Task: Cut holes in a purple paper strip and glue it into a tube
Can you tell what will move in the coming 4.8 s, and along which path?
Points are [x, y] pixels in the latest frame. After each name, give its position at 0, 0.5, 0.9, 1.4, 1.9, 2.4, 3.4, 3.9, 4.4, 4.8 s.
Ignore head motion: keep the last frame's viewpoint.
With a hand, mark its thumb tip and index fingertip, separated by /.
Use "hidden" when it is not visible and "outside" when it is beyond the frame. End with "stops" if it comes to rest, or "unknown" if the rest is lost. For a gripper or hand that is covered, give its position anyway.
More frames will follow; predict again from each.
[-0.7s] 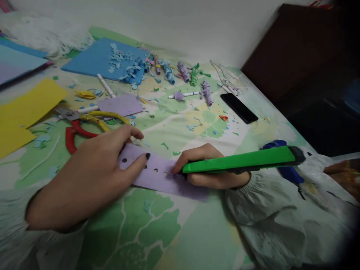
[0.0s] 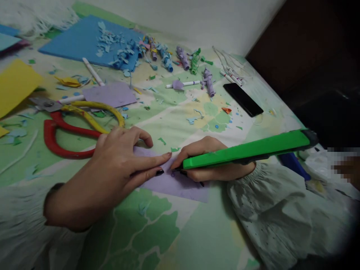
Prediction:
purple paper strip with holes: [165, 175] [163, 178] [161, 180] [160, 181] [156, 190] [155, 192] [172, 194] [171, 194] [176, 194] [180, 194]
green utility knife: [246, 151] [263, 169] [250, 154] [250, 152] [249, 152] [247, 148] [246, 147] [247, 145] [252, 148] [252, 152]
left hand: [159, 162]/[173, 160] [156, 168]/[168, 160] [154, 168]/[166, 163] [154, 170]/[165, 162] [148, 170]/[157, 165] [151, 171]/[167, 172] [152, 214]/[171, 190] [148, 215]/[170, 193] unknown

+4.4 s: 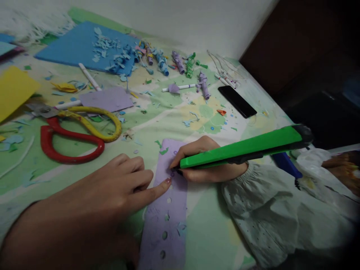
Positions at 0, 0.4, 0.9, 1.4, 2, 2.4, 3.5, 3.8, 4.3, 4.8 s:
purple paper strip with holes: [173, 196] [177, 196] [177, 195] [177, 196] [177, 195] [183, 186] [185, 186] [184, 185] [181, 182] [182, 183]
green utility knife: [243, 149] [243, 153] [247, 155] [247, 155] [247, 155] [243, 151] [251, 151] [249, 152] [247, 162] [247, 161]

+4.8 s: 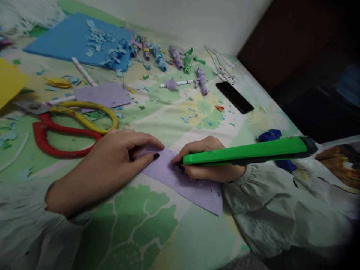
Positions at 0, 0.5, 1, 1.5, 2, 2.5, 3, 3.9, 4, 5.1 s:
purple paper strip with holes: [182, 177] [182, 177] [181, 177] [182, 177] [177, 175] [175, 172] [174, 172] stops
green utility knife: [246, 154] [247, 155] [247, 155] [250, 158] [260, 164] [260, 173] [263, 175] [260, 165] [262, 167] [260, 161]
left hand: [156, 152]/[164, 151] [158, 153]/[165, 152] [157, 153]/[164, 152] [156, 152]/[165, 152] [151, 155]/[161, 158] [160, 156]/[166, 156] [157, 154]/[166, 158] [159, 161]/[169, 161] [159, 162]/[170, 163] [159, 168]/[169, 163]

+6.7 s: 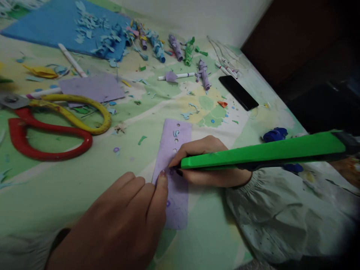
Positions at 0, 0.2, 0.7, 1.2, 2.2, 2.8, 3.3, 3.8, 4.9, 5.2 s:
purple paper strip with holes: [173, 170] [173, 170] [173, 170] [173, 172] [172, 168] [168, 155] [98, 71] [181, 121] [131, 106] [148, 129]
green utility knife: [262, 154] [263, 157] [266, 166] [284, 139] [240, 120] stops
left hand: [147, 205]/[174, 183] [148, 210]/[173, 185] [149, 214]/[172, 187] [171, 194]/[169, 172] [176, 178]/[166, 143] [168, 158]/[161, 132] [98, 111]/[105, 110] [125, 150]/[159, 141] [131, 128]/[133, 128] [144, 143]/[149, 138]
right hand: [184, 171]/[172, 171] [184, 171]/[171, 171] [185, 173]/[173, 172] [191, 146]/[182, 140] [231, 107]/[220, 85] [189, 94]/[179, 96] [192, 118]/[193, 96] [215, 109]/[216, 110] [195, 128]/[188, 75] [163, 151]/[169, 153]

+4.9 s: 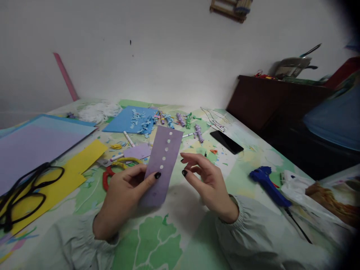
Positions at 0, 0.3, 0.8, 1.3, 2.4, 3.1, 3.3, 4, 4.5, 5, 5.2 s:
purple paper strip with holes: [161, 166] [167, 174] [165, 178] [163, 180] [170, 183] [174, 190] [175, 190] [169, 173] [172, 179] [172, 181] [163, 177]
left hand: [162, 174]/[161, 174] [166, 180]/[167, 178] [165, 187]/[168, 178] [164, 191]/[166, 183] [168, 188]/[166, 186] [168, 190]/[169, 188] [168, 191]/[170, 188] [175, 207]/[180, 192] [167, 193]/[164, 211] [165, 193]/[163, 209] [164, 187]/[167, 183]
right hand: [184, 173]/[180, 157] [173, 183]/[175, 184] [169, 193]/[169, 198] [168, 196]/[170, 202] [171, 191]/[164, 187] [174, 191]/[169, 186] [175, 187]/[168, 189] [175, 192]/[175, 194] [173, 195]/[173, 195] [172, 194]/[172, 197] [182, 175]/[174, 173]

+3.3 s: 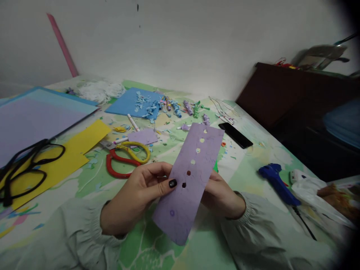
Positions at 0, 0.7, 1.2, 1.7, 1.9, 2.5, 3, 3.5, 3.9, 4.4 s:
purple paper strip with holes: [188, 180] [182, 162] [184, 168] [183, 170] [174, 165] [145, 146] [155, 156] [154, 159] [153, 156] [154, 152]
red and yellow scissors: [123, 157] [123, 157] [123, 157] [123, 157] [123, 157] [156, 163] [183, 169] [218, 176] [208, 176] [207, 173]
left hand: [182, 181]/[183, 177] [188, 199]/[193, 183] [179, 183]/[174, 201] [176, 183]/[172, 198] [174, 176]/[177, 172] [152, 153]/[147, 157] [150, 157]/[149, 175] [153, 153]/[148, 166] [150, 148]/[147, 129] [150, 168]/[158, 149]
right hand: [190, 178]/[179, 179] [187, 183]/[188, 185] [184, 185]/[185, 185] [184, 184]/[183, 187] [196, 165]/[186, 162] unknown

